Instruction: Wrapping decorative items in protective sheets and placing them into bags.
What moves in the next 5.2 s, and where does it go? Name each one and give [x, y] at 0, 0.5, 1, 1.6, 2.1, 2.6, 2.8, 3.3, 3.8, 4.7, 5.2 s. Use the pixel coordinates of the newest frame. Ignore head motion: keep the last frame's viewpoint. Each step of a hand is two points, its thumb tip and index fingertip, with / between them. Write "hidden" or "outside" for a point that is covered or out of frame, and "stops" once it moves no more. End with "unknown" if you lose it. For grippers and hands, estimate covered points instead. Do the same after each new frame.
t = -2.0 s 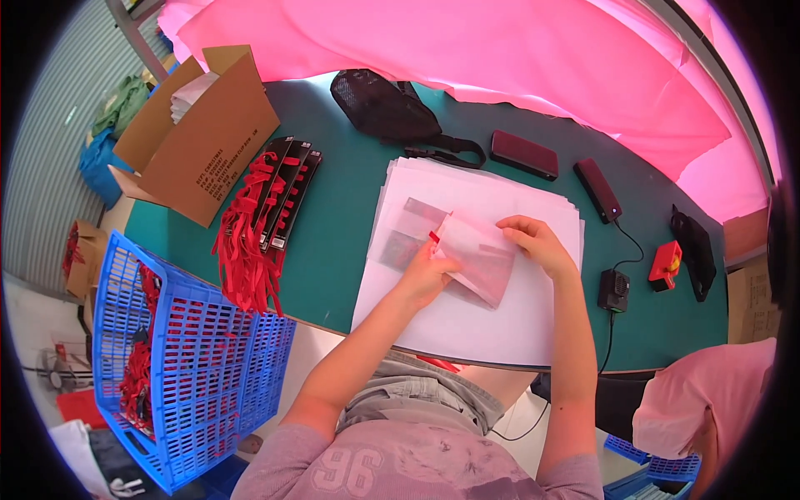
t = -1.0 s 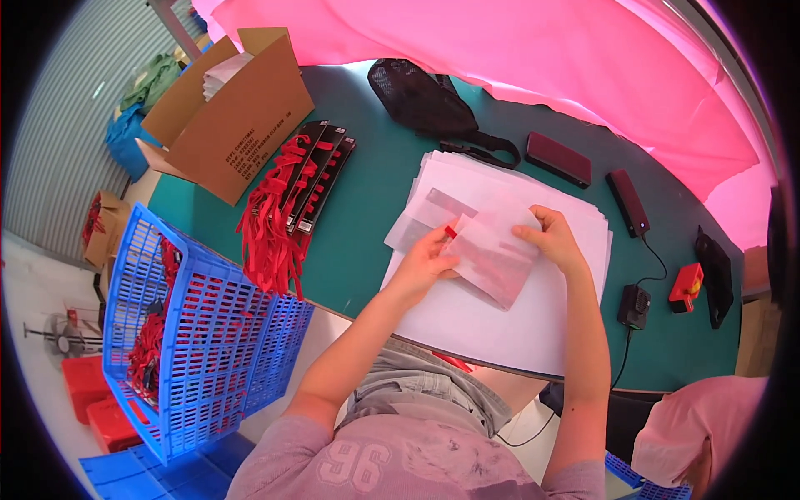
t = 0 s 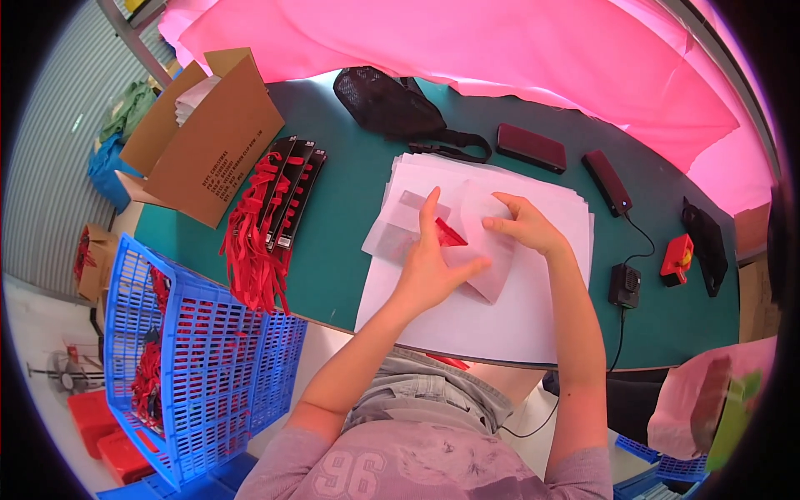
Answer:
tissue-wrapped ribbon card packet: [468, 245] [469, 249] [462, 250] [455, 255] [450, 252] [434, 249] [447, 252] [448, 253] [441, 255] [348, 150] [349, 130]
left hand: [473, 259]/[443, 197] [453, 253]/[455, 197] [448, 243]/[448, 187] [440, 233]/[441, 191] [441, 245]/[439, 208] [474, 266]/[468, 220] [470, 273]/[456, 222] [458, 272]/[436, 219] [449, 262]/[425, 215] [286, 247]/[270, 226] [276, 234]/[256, 217]
right hand: [487, 222]/[483, 211] [494, 244]/[485, 230] [482, 230]/[476, 221] [470, 219]/[483, 236] [463, 217]/[473, 236] [463, 223]/[467, 215] [485, 214]/[487, 192] [478, 260]/[479, 228] [481, 227]/[495, 219] [385, 150]/[395, 153] [389, 138]/[410, 133]

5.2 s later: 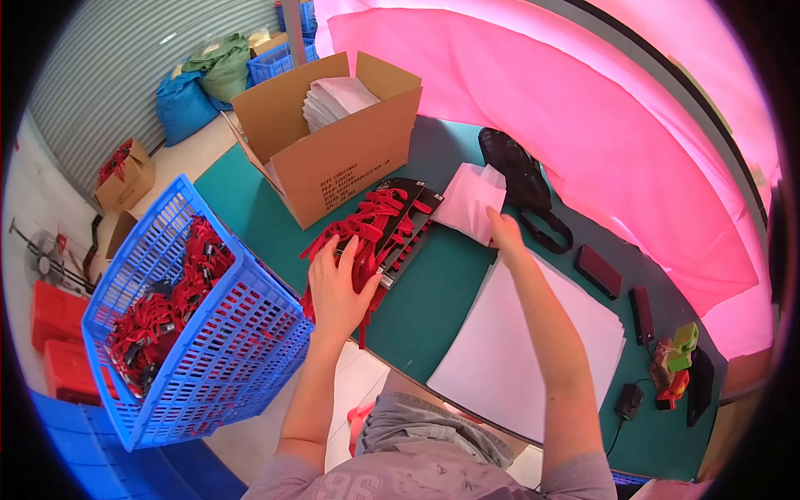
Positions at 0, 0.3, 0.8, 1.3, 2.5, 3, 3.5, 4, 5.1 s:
black card of red ribbon bows: [366, 227] [359, 232] [354, 209] [532, 280] [612, 241] [600, 228] [627, 253] [609, 251] [619, 263]
left hand: [375, 269]/[361, 245] [374, 277]/[367, 254] [317, 242]/[315, 228] [481, 360]/[496, 354] [617, 209]/[613, 211] [606, 199]/[602, 198] [640, 241]/[641, 233] unknown
right hand: [490, 220]/[504, 221] [547, 325]/[550, 307] [578, 359]/[576, 349] [588, 277]/[574, 260] [566, 296]/[586, 287] [576, 299]/[580, 289] [602, 283]/[595, 277] [599, 283]/[594, 284] [599, 294]/[593, 295]

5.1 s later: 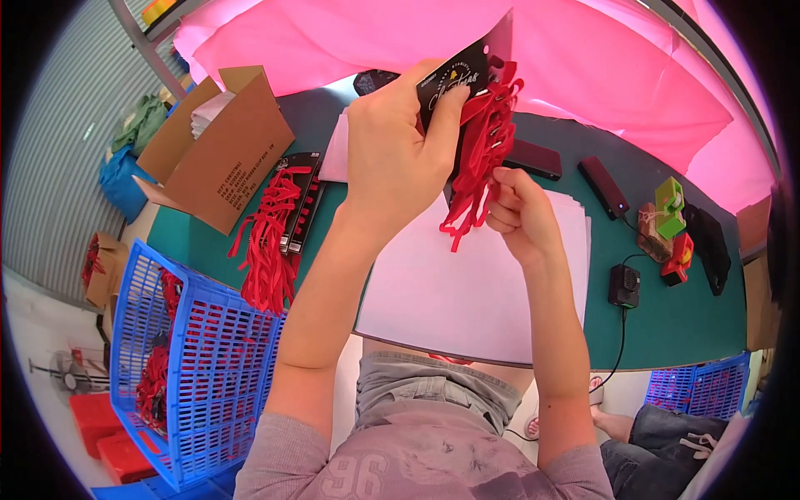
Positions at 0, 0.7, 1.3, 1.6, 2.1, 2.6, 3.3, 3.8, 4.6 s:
black card of red ribbon bows: [480, 125] [469, 111] [455, 110] [456, 134] [453, 256] [446, 259] [446, 256] [446, 246] [332, 170]
left hand: [459, 96]/[465, 85] [434, 67]/[436, 60] [416, 66]/[416, 67] [398, 107]/[401, 102] [407, 248]/[404, 231] [395, 252]/[389, 231] [393, 253]/[388, 233] [392, 239]/[387, 215] [315, 170]/[318, 156]
right hand: [502, 174]/[492, 178] [470, 204]/[563, 139] [492, 198]/[538, 144] [527, 206]/[524, 169] [521, 272]/[515, 256] [506, 273]/[508, 237] [504, 274]/[506, 237] [505, 274]/[508, 242] [575, 253]/[591, 230]

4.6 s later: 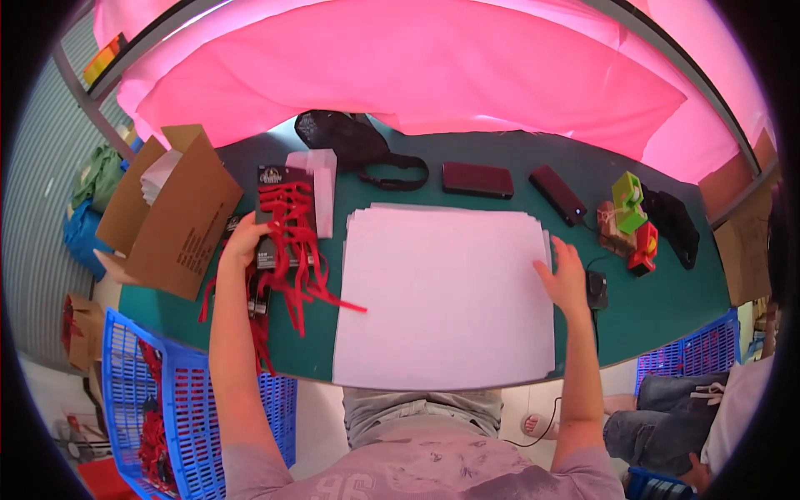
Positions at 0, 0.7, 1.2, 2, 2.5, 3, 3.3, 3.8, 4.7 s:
thin stack of white sheets: [445, 294] [445, 294] [447, 293] [451, 295] [450, 293] [470, 310] [472, 305] [471, 317] [472, 345]
left hand: [270, 223]/[271, 207] [359, 364]/[337, 342] [366, 353]/[343, 328] [356, 301]/[339, 284] [364, 305]/[352, 292] [373, 339]/[373, 315] [358, 388]/[362, 374] [389, 381]/[390, 375] [401, 387]/[401, 371]
right hand: [538, 266]/[552, 241] [531, 328]/[558, 312] [535, 315]/[547, 307] [533, 272]/[534, 266] [532, 265]/[527, 264] [561, 298]/[555, 288] [563, 307]/[558, 297] [566, 339]/[562, 332] [577, 354]/[572, 339]

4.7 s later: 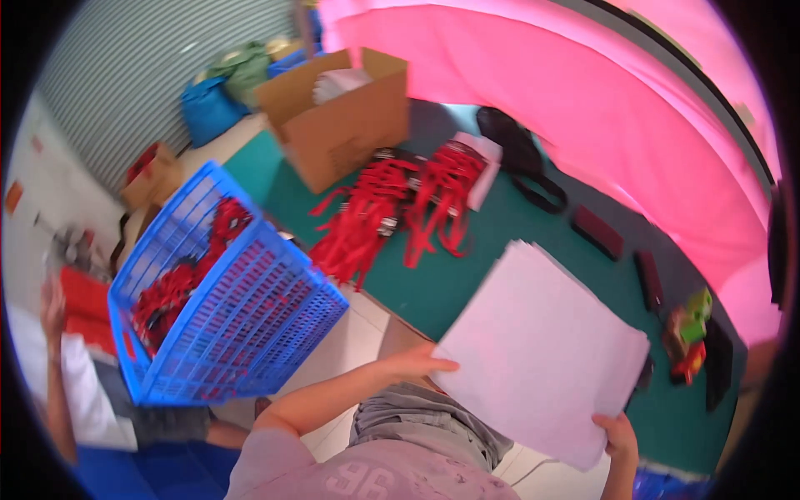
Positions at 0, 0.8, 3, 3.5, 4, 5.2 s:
thin stack of white sheets: [541, 352] [433, 272] [24, 307] stops
brown paper pack of white sheets: hidden hidden [119, 132] [119, 132] [119, 132] [213, 188]
left hand: [454, 365]/[456, 355] [408, 306]/[423, 281] [192, 278]/[196, 258] [233, 328]/[254, 302] [127, 313]/[133, 301] [234, 241]/[235, 240]
right hand: [599, 420]/[599, 407] [610, 273]/[598, 221] [552, 324]/[550, 308] [554, 300]/[550, 290] [392, 210]/[381, 201] [247, 149]/[254, 155]

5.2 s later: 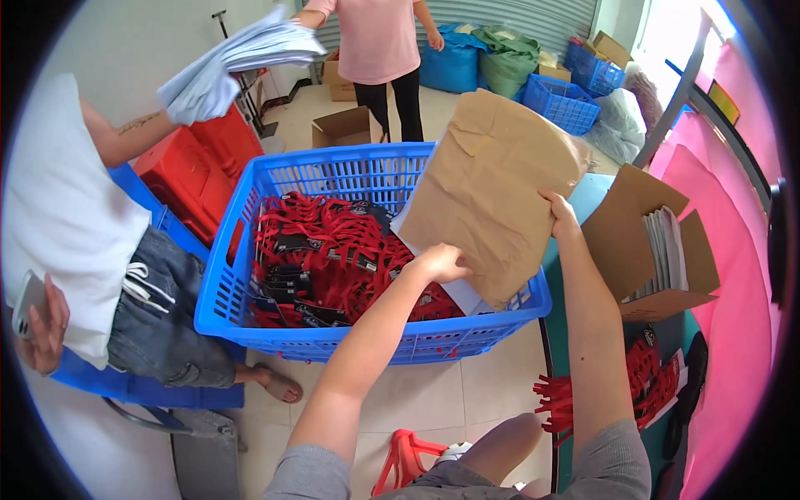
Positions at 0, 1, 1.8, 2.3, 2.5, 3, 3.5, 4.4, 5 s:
brown paper pack of white sheets: [490, 197] [661, 388] [610, 499] outside outside outside outside outside outside
left hand: [471, 277]/[463, 266] [529, 341]/[558, 323] outside outside outside outside outside unknown

